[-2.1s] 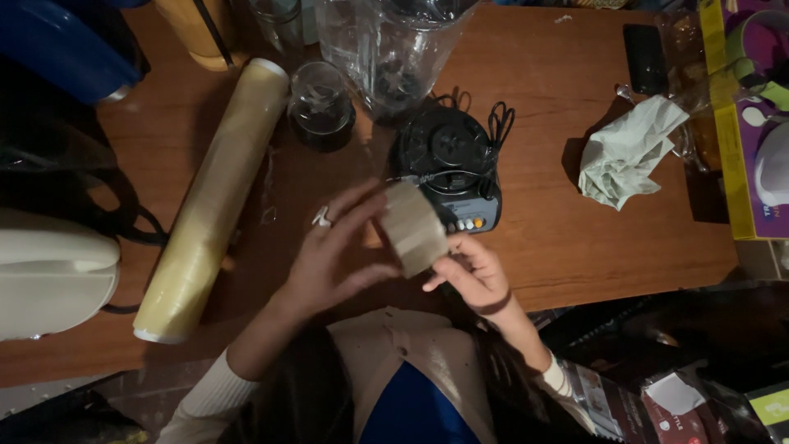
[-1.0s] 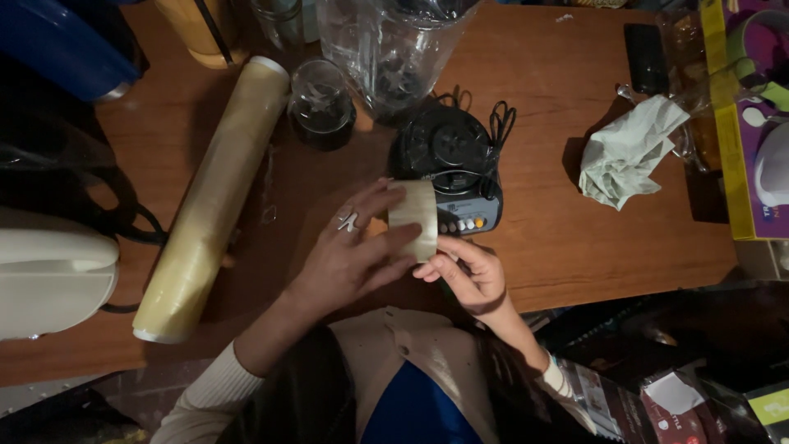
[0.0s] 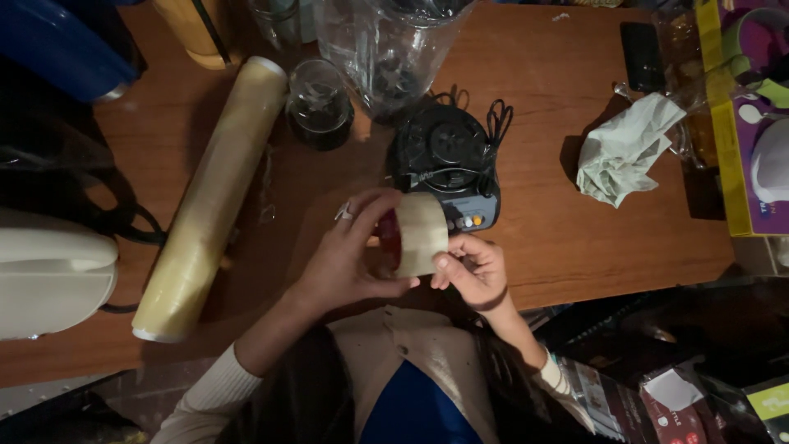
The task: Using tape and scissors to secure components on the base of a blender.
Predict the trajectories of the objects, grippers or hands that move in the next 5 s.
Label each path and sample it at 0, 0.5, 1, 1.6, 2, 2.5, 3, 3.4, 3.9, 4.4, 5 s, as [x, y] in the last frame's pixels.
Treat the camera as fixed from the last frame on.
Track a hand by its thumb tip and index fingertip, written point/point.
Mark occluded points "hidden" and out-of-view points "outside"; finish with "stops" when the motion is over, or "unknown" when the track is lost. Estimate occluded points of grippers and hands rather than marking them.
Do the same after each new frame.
roll of clear packing tape: [414, 236] [413, 247] [404, 236] [398, 231] [396, 230] [398, 233] [397, 235] [399, 235] [408, 243] [408, 237] [413, 274]
left hand: [418, 283]/[401, 197] [409, 296]/[407, 214] [408, 286]/[388, 199] [406, 279]/[375, 193] [404, 280]/[377, 193] [404, 279]/[383, 195] [412, 286]/[383, 194] [410, 293]/[385, 197] [402, 295]/[390, 197] [406, 270]/[394, 203] [413, 282]/[409, 254]
right hand: [443, 259]/[435, 255] [442, 267]/[437, 244] [414, 274]/[441, 214] [423, 264]/[426, 252] [415, 263]/[416, 258] [414, 270]/[394, 259] [415, 272]/[427, 240] [411, 270]/[427, 234] [434, 261]/[450, 243] [428, 257]/[449, 248] [431, 259]/[434, 249]

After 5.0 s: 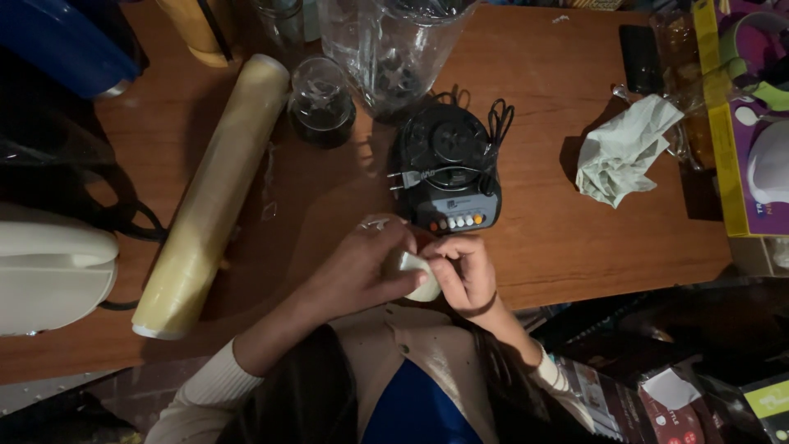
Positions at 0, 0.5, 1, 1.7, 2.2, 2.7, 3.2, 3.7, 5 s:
roll of clear packing tape: [417, 271] [418, 267] [420, 264] [419, 262] [418, 261] [429, 246] [430, 246] [430, 245] [416, 236]
left hand: [417, 280]/[412, 252] [412, 275]/[414, 259] [405, 273]/[408, 264] [410, 284]/[414, 257] [414, 298]/[413, 259] [397, 278]/[410, 265] [405, 288]/[412, 272] [402, 287]/[417, 276] [413, 272]/[418, 270]
right hand: [434, 257]/[438, 248] [434, 253]/[426, 245] [430, 255]/[433, 246] [435, 250]/[436, 235] [438, 242]/[434, 226] [424, 281]/[453, 195] [435, 267]/[443, 206] [460, 240]/[446, 205] [428, 266]/[438, 211]

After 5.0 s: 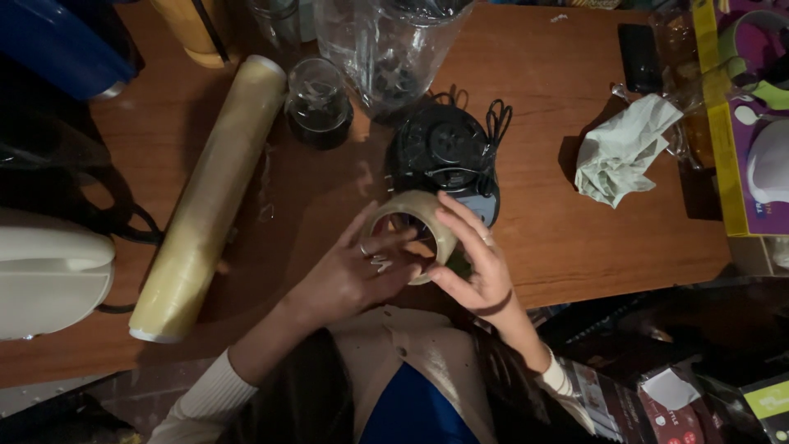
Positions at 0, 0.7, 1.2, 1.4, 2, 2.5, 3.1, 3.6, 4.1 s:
left hand: [410, 273]/[415, 270] [401, 289]/[389, 213] [412, 281]/[405, 220] [414, 277]/[402, 220] [412, 262]/[406, 226] [415, 258]/[407, 220] [409, 283]/[394, 209] [414, 278]/[397, 223] [419, 265]/[406, 222]
right hand: [425, 266]/[435, 210] [437, 261]/[431, 244] [418, 276]/[409, 272] [418, 263]/[423, 274] [418, 261]/[418, 244] [418, 259]/[413, 262] [436, 283]/[450, 227] [432, 274]/[436, 237] [416, 264]/[415, 268]

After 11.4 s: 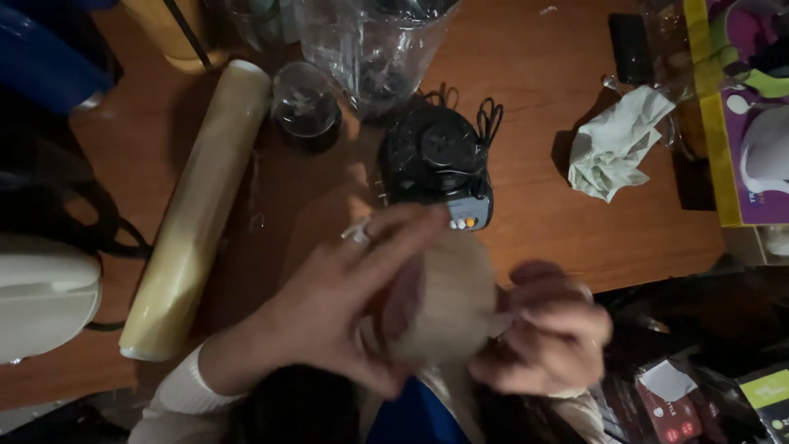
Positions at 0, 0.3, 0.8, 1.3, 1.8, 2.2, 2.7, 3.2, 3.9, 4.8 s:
roll of clear packing tape: [438, 296] [404, 262] [393, 255] [396, 259] [401, 268] [400, 269] [397, 272] [395, 271] [400, 270] [396, 280]
left hand: [393, 392]/[440, 221] [384, 335]/[387, 200] [386, 309]/[379, 197] [385, 312]/[386, 204] [386, 318]/[399, 216] [390, 323]/[402, 219] [394, 318]/[400, 228] [394, 319]/[395, 224] [391, 329]/[396, 219] [373, 330]/[402, 253]
right hand: [482, 354]/[509, 332] [441, 300]/[451, 278] [433, 271]/[435, 264] [433, 267]/[440, 262] [437, 264]/[445, 258] [449, 255]/[443, 253] [452, 261]/[433, 270] [427, 271]/[423, 252] [436, 266]/[432, 262] [449, 216]/[443, 221]

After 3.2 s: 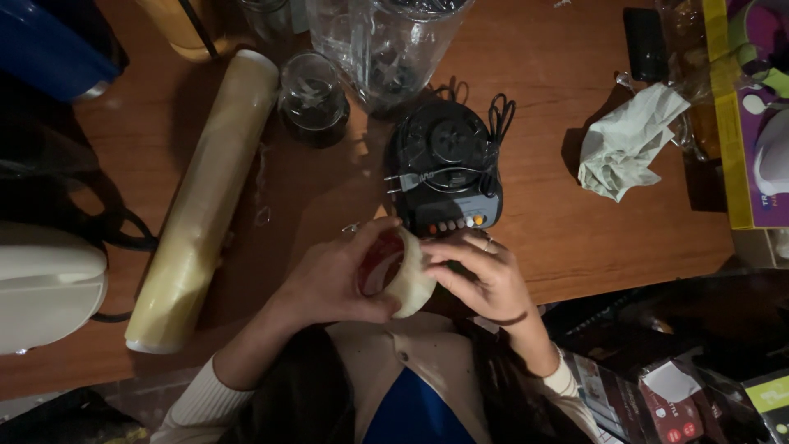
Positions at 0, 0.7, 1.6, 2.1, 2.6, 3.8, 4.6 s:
roll of clear packing tape: [397, 271] [402, 271] [397, 280] [383, 264] [384, 282] [382, 274] [382, 274]
green-handled scissors: hidden hidden [448, 266] [448, 266] hidden [449, 276] [433, 259]
left hand: [395, 319]/[397, 223] [392, 329]/[398, 218] [374, 330]/[404, 252] [355, 299]/[379, 249] [399, 264]/[384, 225] [400, 252]/[392, 215] [400, 250]/[395, 227]
right hand: [429, 271]/[425, 252] [438, 266]/[434, 261] [452, 216]/[446, 220] [433, 229]/[431, 222] [407, 251]/[405, 246] [469, 314]/[463, 262] [460, 277]/[443, 247]

